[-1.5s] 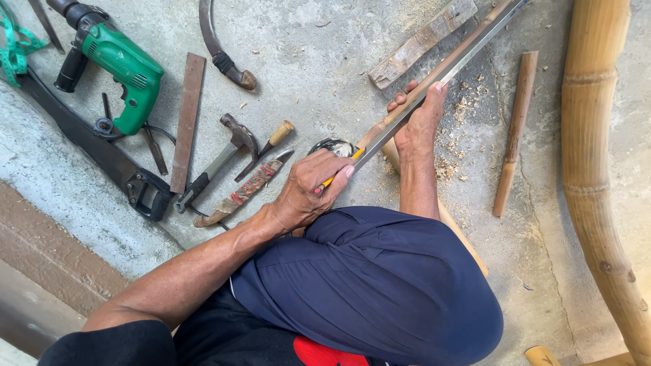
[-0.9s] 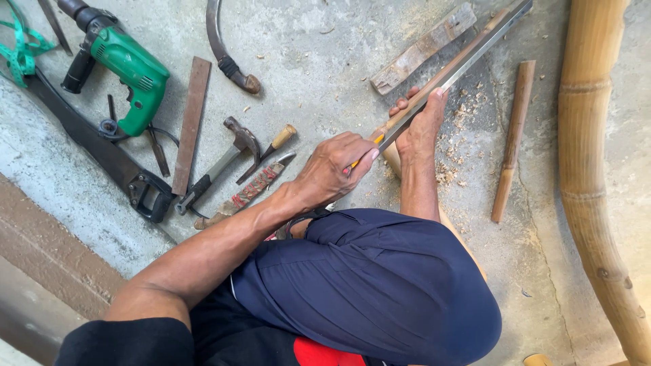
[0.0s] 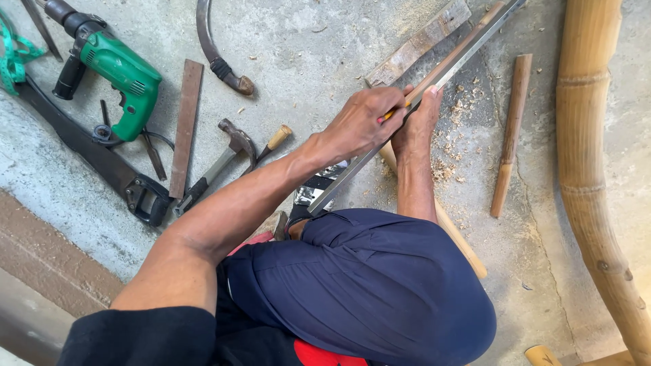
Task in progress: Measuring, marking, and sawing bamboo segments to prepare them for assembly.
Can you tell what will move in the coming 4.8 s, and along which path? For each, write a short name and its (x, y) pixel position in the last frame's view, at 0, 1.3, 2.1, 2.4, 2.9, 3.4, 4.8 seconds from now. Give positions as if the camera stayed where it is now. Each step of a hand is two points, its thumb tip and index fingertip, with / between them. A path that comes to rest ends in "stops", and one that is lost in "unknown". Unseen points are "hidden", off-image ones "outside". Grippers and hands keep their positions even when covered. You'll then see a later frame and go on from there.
yellow pencil: (393, 112) (439, 72) (452, 31) (458, 14) (435, 78) (405, 76) (194, 22)
long metal straightedge: (419, 102) (415, 111) (415, 116) (411, 109) (413, 114) (414, 109) (174, 110)
long thin bamboo segment: (432, 77) (427, 86) (413, 103) (412, 95) (426, 85) (437, 77) (473, 223)
left hand: (402, 114)/(394, 116) (451, 71)/(440, 76) (471, 45)/(465, 46) (487, 14)/(473, 22) (444, 79)/(440, 82) (417, 110)/(414, 97) (230, 52)/(236, 43)
right hand: (436, 92)/(438, 84) (437, 87)/(434, 74) (437, 90)/(429, 83) (436, 88)/(426, 86) (439, 84)/(427, 77) (432, 90)/(429, 82) (443, 277)/(453, 238)

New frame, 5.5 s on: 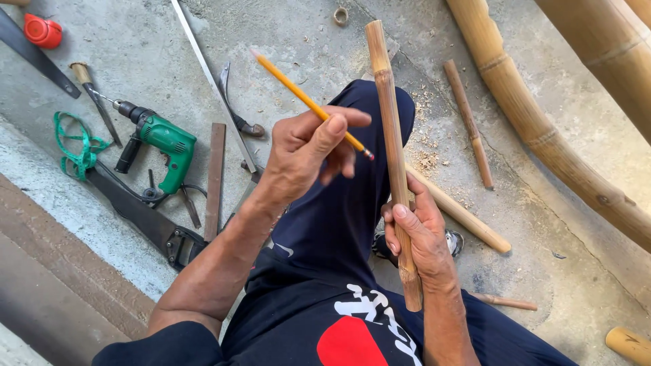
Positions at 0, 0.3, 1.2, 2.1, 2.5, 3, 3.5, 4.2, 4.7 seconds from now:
yellow pencil: (311, 104) (334, 121) (335, 114) (325, 138) (328, 140) (369, 124) (332, 106) (306, 69) (289, 78)
long thin bamboo segment: (395, 163) (394, 164) (391, 165) (408, 149) (417, 151) (419, 150) (343, 98) (290, 37) (269, 51)
short brown bamboo segment: (469, 124) (469, 124) (469, 124) (469, 124) (469, 124) (469, 124) (469, 124) (469, 124) (450, 118)
left hand: (338, 127)/(365, 130) (374, 119)/(376, 112) (378, 117)/(376, 116) (361, 143)/(364, 147) (364, 148)/(367, 151) (368, 154)/(368, 166) (340, 134)/(334, 141) (312, 98)/(300, 87) (289, 91)/(277, 92)
right hand: (397, 205)/(399, 169) (396, 206)/(402, 166) (394, 206)/(398, 168) (421, 143)/(408, 119) (431, 138)/(415, 113) (432, 144)/(415, 126) (383, 113)/(406, 79) (431, 202)/(435, 198) (462, 165)/(481, 153)

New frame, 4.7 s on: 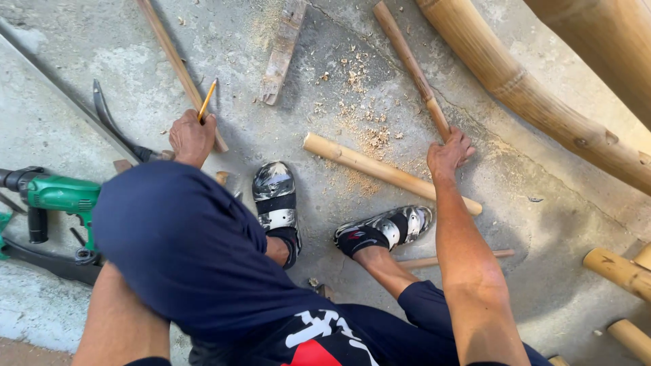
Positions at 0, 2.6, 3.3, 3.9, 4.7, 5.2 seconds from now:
yellow pencil: (206, 102) (342, 114) (343, 129) (338, 126) (333, 129) (340, 133)
long thin bamboo segment: (178, 66) (241, 107) stops
short brown bamboo segment: (417, 79) (436, 158) (472, 143) (411, 130) (404, 119) (439, 157)
left hand: (211, 117)/(199, 121) (350, 145)/(353, 133) (362, 151)/(356, 151) (357, 147)/(351, 148) (352, 150)/(347, 152) (358, 159)/(357, 148)
right hand: (435, 144)/(454, 126) (421, 143)/(421, 133) (477, 162)/(475, 157) (474, 167)/(471, 166) (449, 159)/(452, 161) (401, 155)/(418, 160)

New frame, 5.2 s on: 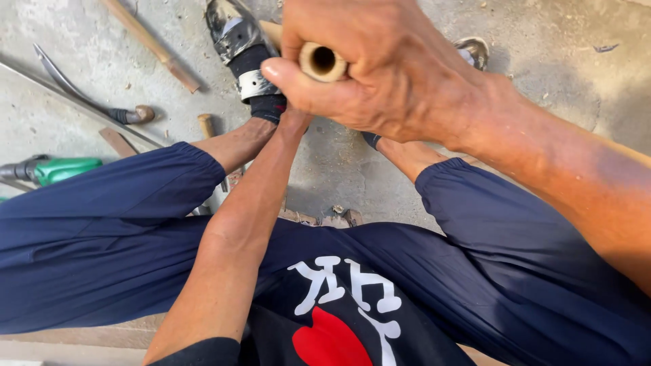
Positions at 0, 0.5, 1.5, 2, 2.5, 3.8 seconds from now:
yellow pencil: (302, 33) (299, 26) (279, 45) (297, 57) (302, 59) (326, 66)
short brown bamboo segment: (322, 61) (388, 69) (339, 73) (340, 73) (342, 73) (338, 77)
left hand: (337, 59)/(333, 44) (335, 64)/(320, 37) (277, 35)/(292, 41) (304, 50)/(305, 49) (310, 51)/(309, 51) (335, 94)/(333, 71)
right hand: (281, 74)/(316, 69) (345, 66)/(367, 79) (362, 71)/(384, 79) (357, 66)/(376, 75) (360, 67)/(373, 78) (360, 77)/(367, 84)

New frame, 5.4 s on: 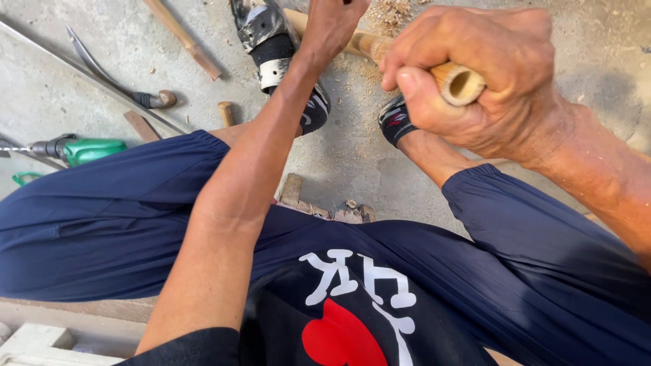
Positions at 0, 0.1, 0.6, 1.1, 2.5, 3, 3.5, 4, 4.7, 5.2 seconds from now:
yellow pencil: hidden hidden hidden hidden (368, 5) (352, 2) (323, 16) (324, 39) (355, 28) (372, 14)
short brown bamboo segment: (432, 69) (441, 74) (445, 76) (456, 61) hidden hidden (425, 39) (430, 45) (440, 48) (446, 46)
right hand: (416, 60)/(418, 79) (413, 60)/(420, 80) (423, 62)/(430, 77) (434, 52)/(426, 71) unknown

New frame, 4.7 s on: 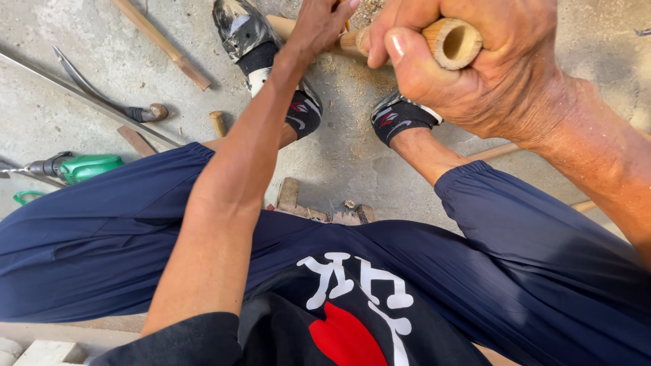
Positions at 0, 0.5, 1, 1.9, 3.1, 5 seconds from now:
yellow pencil: (347, 24) (364, 8) (356, 1) (348, 94) (340, 79) outside
short brown bamboo segment: (422, 43) (429, 40) (427, 35) (423, 43) (407, 50) outside
left hand: outside/(345, 5) (372, 15)/(361, 22) (367, 10)/(354, 15) (356, 76)/(352, 72) (344, 56)/(347, 41) outside
right hand: (421, 31)/(404, 56) (419, 28)/(399, 55) (420, 19)/(410, 44) (421, 31)/(414, 51) (404, 39)/(400, 62) outside

